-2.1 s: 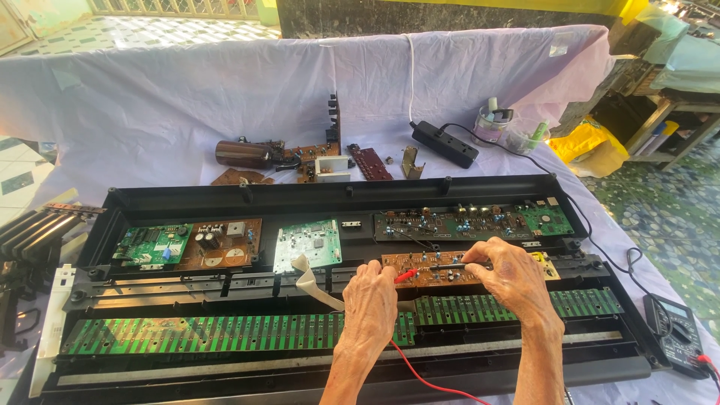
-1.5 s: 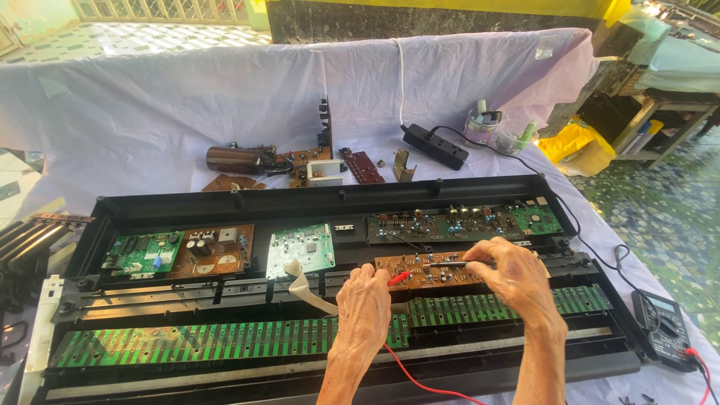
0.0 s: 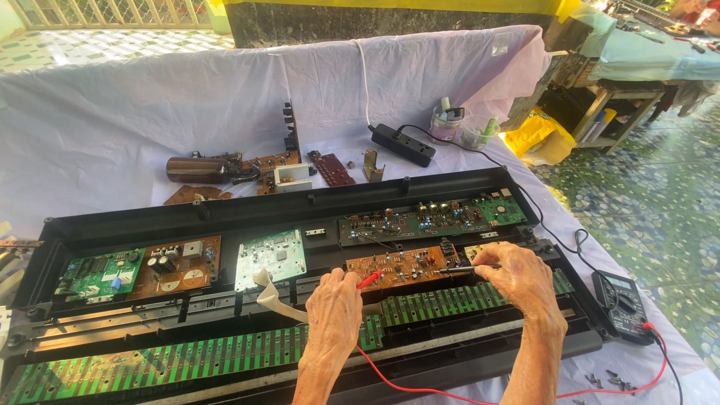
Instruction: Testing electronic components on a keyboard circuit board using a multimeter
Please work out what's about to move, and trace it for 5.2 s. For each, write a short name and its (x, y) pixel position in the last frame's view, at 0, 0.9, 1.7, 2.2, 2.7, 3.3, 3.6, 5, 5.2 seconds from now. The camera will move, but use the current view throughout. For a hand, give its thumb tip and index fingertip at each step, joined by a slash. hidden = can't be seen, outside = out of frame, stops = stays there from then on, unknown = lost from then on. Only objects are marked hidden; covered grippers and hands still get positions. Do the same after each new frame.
black multimeter probe: (464, 269) (464, 269) (432, 270) (434, 271) (408, 217) (422, 211) (415, 213) (480, 208) (485, 207)
right hand: (479, 269)/(475, 272) (478, 270)/(476, 271) (445, 269)/(442, 269) (447, 271)/(443, 271) (416, 214)/(419, 216) (430, 210)/(431, 211) (424, 210)/(425, 210) (491, 209)/(489, 212) (496, 209)/(495, 210)

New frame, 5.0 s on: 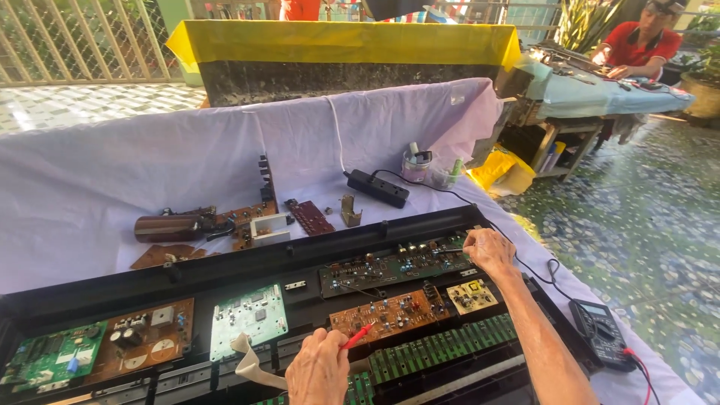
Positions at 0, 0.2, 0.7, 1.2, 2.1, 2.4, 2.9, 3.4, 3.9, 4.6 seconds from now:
black multimeter probe: (457, 250) (462, 249) (463, 256) (520, 289) (518, 296) (526, 290) (453, 300) (412, 315) (407, 317) (414, 310)
left hand: (345, 348)/(344, 348) (345, 348)/(343, 348) (345, 349)/(345, 346) (344, 351)/(344, 346) (346, 351)/(347, 346) (345, 350)/(347, 346) (343, 349)/(346, 350) (339, 348)/(342, 353) (340, 355)/(338, 354) (341, 369)/(342, 351)
right hand: (468, 251)/(466, 253) (472, 250)/(472, 251) (473, 257)/(473, 257) (537, 290)/(534, 290) (532, 301)/(529, 300) (545, 295)/(543, 295) (459, 305)/(457, 306) (422, 317)/(422, 318) (418, 315)/(418, 316) (424, 310)/(422, 308)

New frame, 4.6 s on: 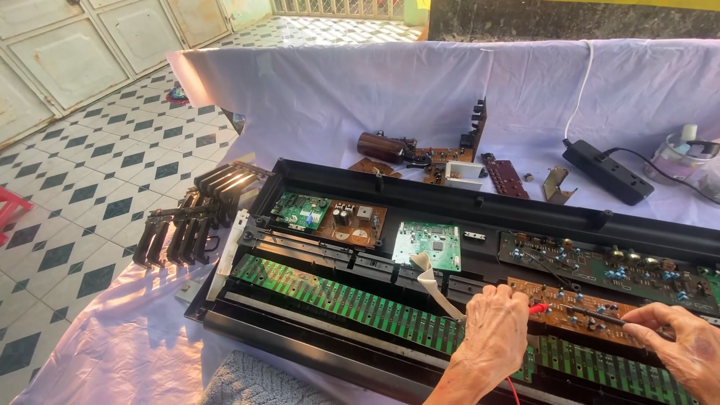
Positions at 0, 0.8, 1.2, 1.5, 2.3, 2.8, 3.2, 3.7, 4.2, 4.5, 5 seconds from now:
red multimeter probe: (537, 308) (522, 302) (516, 296) (511, 297) (512, 300) (512, 300) (511, 300) (510, 299) (507, 292) (507, 294) (518, 297)
black multimeter probe: (611, 320) (609, 315) (601, 312) (589, 308) (592, 321) (592, 322) (590, 323) (590, 327) (574, 302) (571, 303) (601, 312)
left hand: (511, 326)/(517, 312) (498, 302)/(501, 308) (499, 301)/(497, 304) (491, 301)/(490, 308) (487, 304)/(491, 311) (487, 304)/(491, 311) (487, 303)/(491, 311) (490, 303)/(490, 309) (494, 301)/(491, 302) (496, 304)/(492, 306) (505, 302)/(501, 307)
right hand: (627, 325)/(624, 322) (633, 323)/(628, 323) (621, 321)/(621, 323) (606, 318)/(603, 318) (610, 327)/(606, 326) (611, 327)/(609, 329) (607, 328)/(606, 331) (611, 332)/(608, 340) (591, 307)/(590, 313) (587, 309)/(587, 315) (623, 321)/(620, 329)

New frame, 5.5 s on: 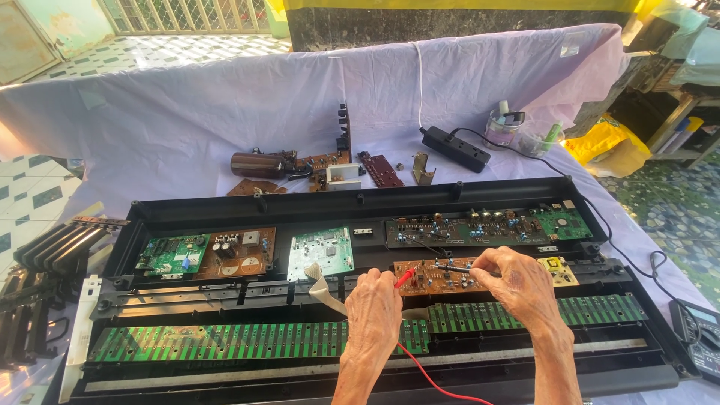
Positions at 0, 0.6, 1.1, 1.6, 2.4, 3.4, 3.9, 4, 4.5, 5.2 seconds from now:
red multimeter probe: (403, 279) (403, 278) (403, 278) (403, 277) (410, 279) (416, 284) stops
black multimeter probe: (460, 270) (458, 271) (458, 271) (453, 269) (468, 275) (463, 277) (465, 275) (471, 273) (468, 276) (517, 280)
right hand: (474, 271)/(476, 277) (473, 275)/(474, 279) (473, 275)/(474, 280) (465, 270)/(466, 276) (481, 277)/(481, 282) (477, 279)/(476, 283) (479, 278)/(480, 280) (485, 274)/(485, 280) (484, 278)/(482, 281) (535, 281)/(533, 288)

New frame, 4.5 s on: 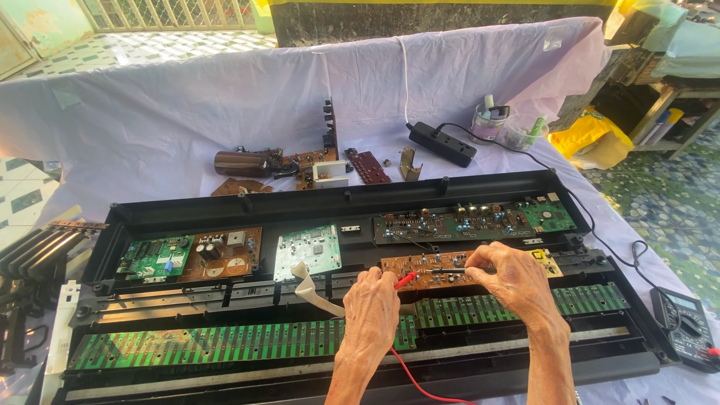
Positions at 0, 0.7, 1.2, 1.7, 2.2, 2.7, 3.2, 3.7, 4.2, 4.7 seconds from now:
red multimeter probe: (405, 280) (406, 280) (409, 278) (414, 288) stops
black multimeter probe: (454, 271) (502, 274) (500, 275) (464, 278) stops
right hand: (470, 272)/(468, 275) (520, 274)/(518, 281) (519, 275)/(518, 283) (478, 278)/(479, 282) stops

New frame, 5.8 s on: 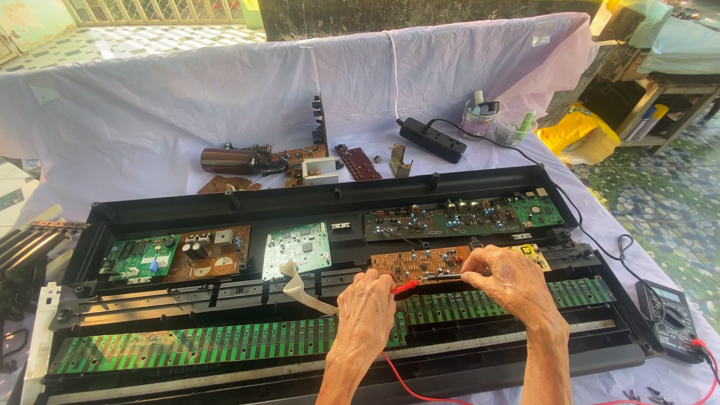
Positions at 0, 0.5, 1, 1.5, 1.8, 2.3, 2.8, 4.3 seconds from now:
red multimeter probe: (404, 288) (404, 287) (404, 287) (403, 288) (403, 288) (404, 288) (398, 272) (393, 277)
left hand: (387, 295)/(389, 296) (385, 295)/(389, 297) (387, 295)/(389, 296) (385, 295)/(388, 301) (386, 296)/(389, 299) (387, 294)/(388, 299) (384, 282)/(385, 282) (371, 287)/(378, 291)
right hand: (466, 277)/(465, 280) (466, 276)/(466, 280) (465, 277)/(466, 281) (466, 276)/(465, 281) (466, 276)/(465, 281) (464, 277)/(465, 280) (462, 269)/(462, 271) (455, 268)/(456, 272)

